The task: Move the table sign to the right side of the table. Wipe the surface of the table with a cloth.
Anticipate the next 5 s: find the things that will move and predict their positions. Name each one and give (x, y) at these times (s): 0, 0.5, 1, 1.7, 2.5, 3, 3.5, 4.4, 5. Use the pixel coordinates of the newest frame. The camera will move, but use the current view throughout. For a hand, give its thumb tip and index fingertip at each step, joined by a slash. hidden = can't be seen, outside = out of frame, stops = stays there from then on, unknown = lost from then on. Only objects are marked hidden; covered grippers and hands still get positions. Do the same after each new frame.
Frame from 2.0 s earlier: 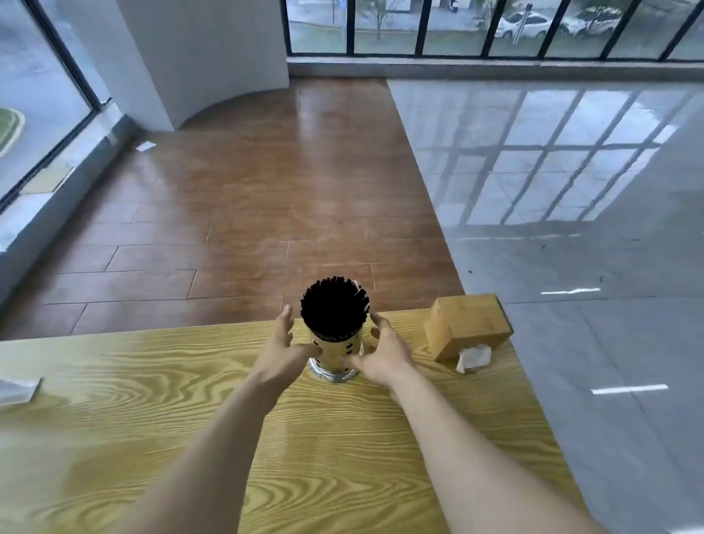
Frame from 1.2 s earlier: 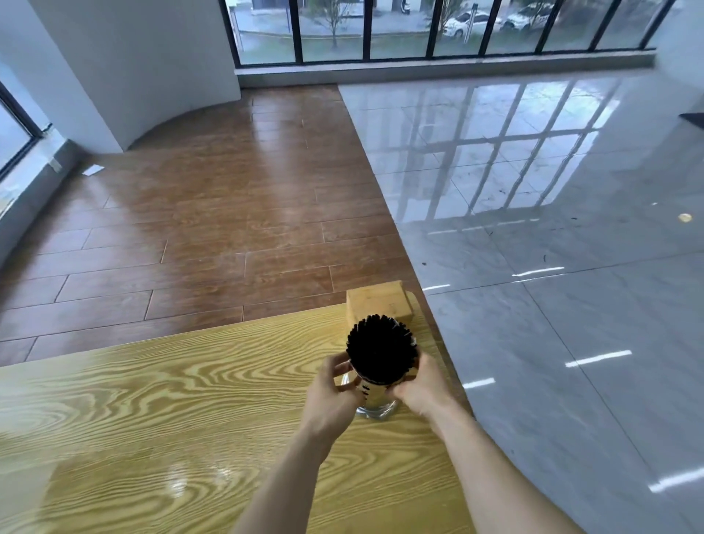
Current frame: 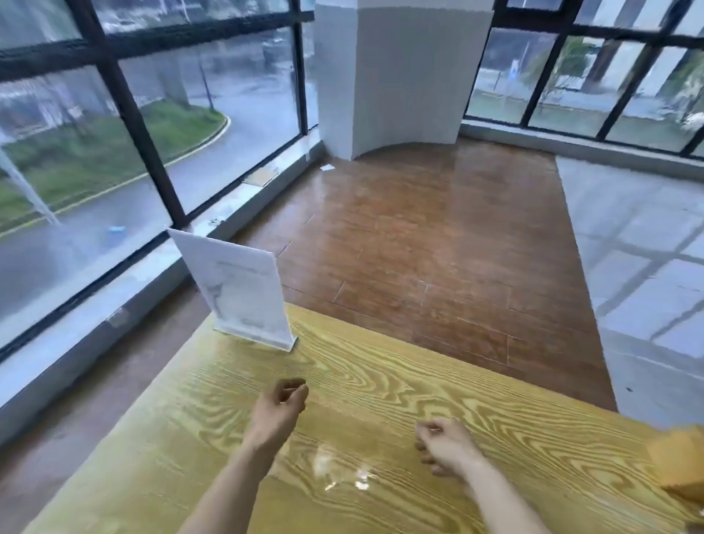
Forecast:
white acrylic table sign: (240, 292) (265, 303) (294, 314) (595, 492) outside outside stops
black cloth: hidden hidden hidden hidden outside outside outside outside (411, 531)
left hand: (306, 390)/(309, 385) (191, 276)/(156, 252) (230, 301)/(228, 266) (617, 531)/(599, 459) outside outside/(354, 526) outside/(273, 495) (310, 514)/(303, 462) (306, 510)/(301, 460)
right hand: (413, 428)/(412, 430) (267, 298)/(296, 284) (288, 311)/(316, 290) outside outside outside outside outside/(388, 520) (388, 509)/(406, 483)

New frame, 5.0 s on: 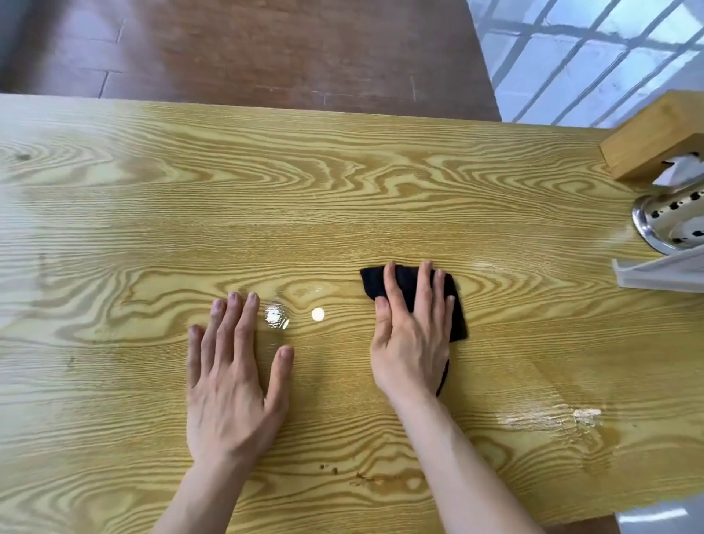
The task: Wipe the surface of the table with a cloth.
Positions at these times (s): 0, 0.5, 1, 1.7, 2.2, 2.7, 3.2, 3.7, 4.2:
black cloth: (416, 308) (319, 380) (470, 351) (376, 384) (273, 322) (264, 427) (526, 416) (618, 390) (362, 286)
left hand: (283, 343)/(248, 294) (267, 345)/(241, 296) (270, 348)/(250, 302) (185, 367)/(175, 314) (140, 378)/(134, 328) (156, 384)/(153, 329) (370, 413)/(350, 348) (440, 402)/(414, 335) (285, 383)/(250, 324)
right hand: (385, 298)/(394, 266) (271, 416)/(264, 359) (432, 341)/(444, 307) (341, 399)/(342, 350) (229, 329)/(232, 287) (219, 471)/(197, 421) (502, 424)/(506, 379) (595, 372)/(609, 344) (326, 285)/(328, 246)

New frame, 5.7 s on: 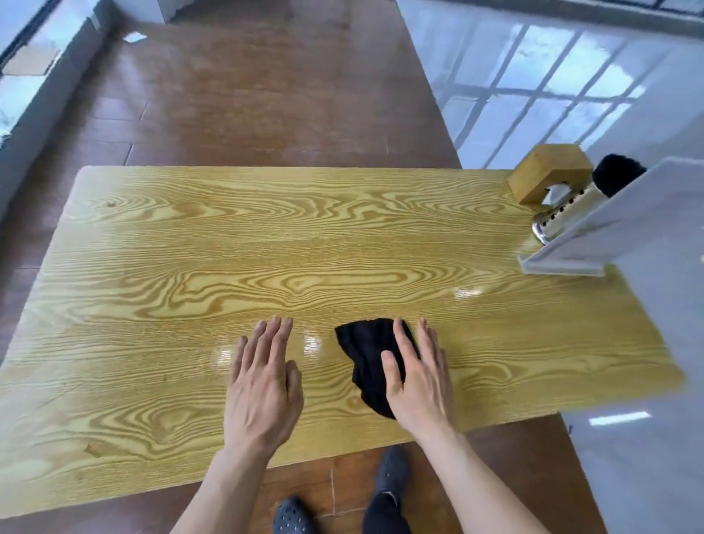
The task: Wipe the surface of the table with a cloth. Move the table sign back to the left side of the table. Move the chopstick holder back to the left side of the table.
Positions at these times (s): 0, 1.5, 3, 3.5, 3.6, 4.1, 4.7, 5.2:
metal holder with black chopsticks: (584, 201) (584, 201) (584, 201) (584, 201) (584, 201) (584, 201) (590, 204) (485, 160)
white acrylic table sign: (627, 220) (636, 222) (155, 171) (119, 204) stops
left hand: (289, 364)/(286, 320) (648, 232)/(616, 200) (11, 114)/(1, 80) (99, 155)/(77, 153) (178, 166)/(152, 160) (550, 206)/(531, 207) (622, 212)/(596, 187) (516, 162)/(487, 150)
right hand: (389, 352)/(399, 319) (701, 231)/outside (162, 136)/(168, 123) (222, 148)/(234, 136) (286, 162)/(295, 154) (592, 242)/(585, 242) (614, 215)/(620, 194) (517, 175)/(507, 149)

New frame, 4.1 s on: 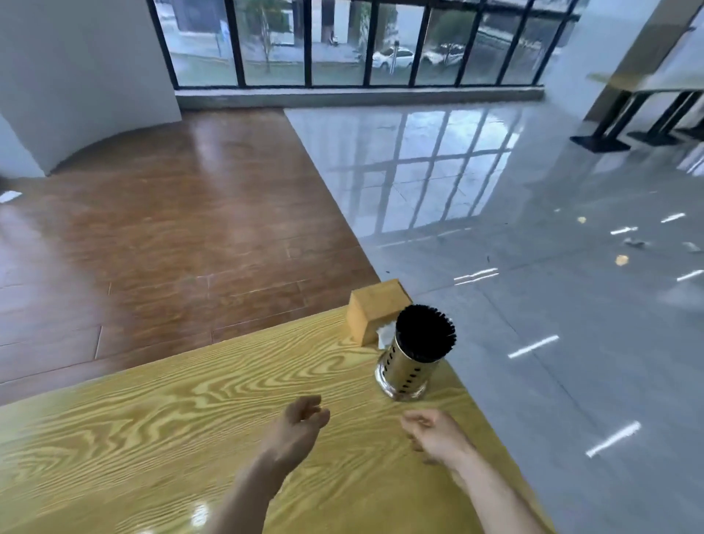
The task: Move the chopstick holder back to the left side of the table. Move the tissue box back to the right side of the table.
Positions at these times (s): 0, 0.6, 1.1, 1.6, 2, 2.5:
metal holder with black chopsticks: (415, 352) (410, 351) (280, 339) (256, 339) stops
left hand: (327, 412)/(323, 401) (418, 384)/(396, 348) (282, 365)/(264, 343) (264, 389)/(245, 371) (355, 353)/(349, 350) (379, 321)/(367, 314)
right hand: (398, 427)/(397, 421) (424, 374)/(426, 346) (308, 358)/(297, 326) (307, 361)/(301, 340) (408, 356)/(409, 360) (411, 317)/(406, 308)

